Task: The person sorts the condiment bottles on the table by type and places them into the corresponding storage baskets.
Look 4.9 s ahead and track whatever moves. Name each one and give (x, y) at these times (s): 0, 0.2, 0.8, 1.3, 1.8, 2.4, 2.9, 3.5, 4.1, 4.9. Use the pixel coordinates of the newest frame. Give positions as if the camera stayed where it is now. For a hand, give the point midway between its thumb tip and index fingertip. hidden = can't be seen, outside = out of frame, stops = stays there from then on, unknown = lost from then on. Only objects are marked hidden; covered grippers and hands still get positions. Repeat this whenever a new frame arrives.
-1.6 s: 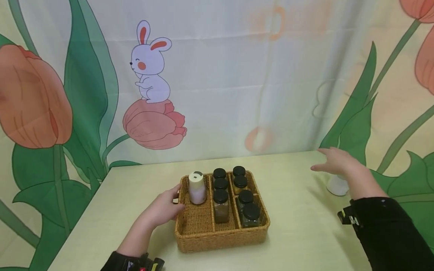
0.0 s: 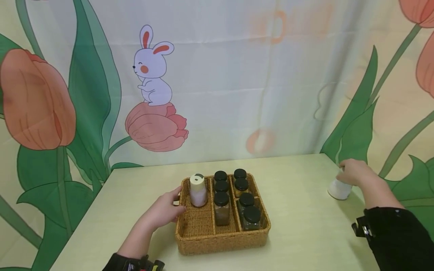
white seasoning shaker with gray cap: hidden hidden (342, 186) (339, 185) (334, 178) (322, 168) (319, 161) (308, 159) (289, 154) (265, 156)

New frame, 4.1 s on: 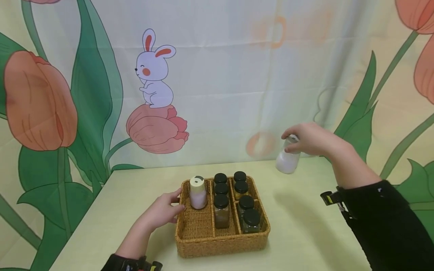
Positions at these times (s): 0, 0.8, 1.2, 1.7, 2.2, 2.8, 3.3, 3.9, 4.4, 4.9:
white seasoning shaker with gray cap: (289, 156) (268, 157) (255, 158) (242, 161) (226, 167) (208, 174) (200, 179) (197, 188) (197, 195) (196, 204)
right hand: (280, 145) (261, 146) (249, 147) (236, 151) (221, 157) (201, 164) (193, 170) (189, 178) (188, 185) (188, 194)

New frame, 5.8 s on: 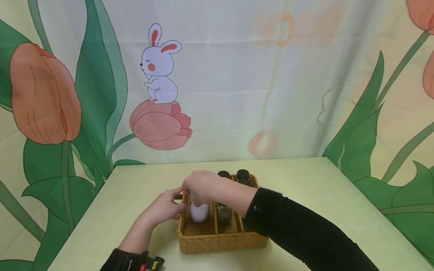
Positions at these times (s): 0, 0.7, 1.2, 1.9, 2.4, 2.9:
right hand: (194, 197) (195, 198) (195, 198) (188, 190) (196, 169) (225, 149)

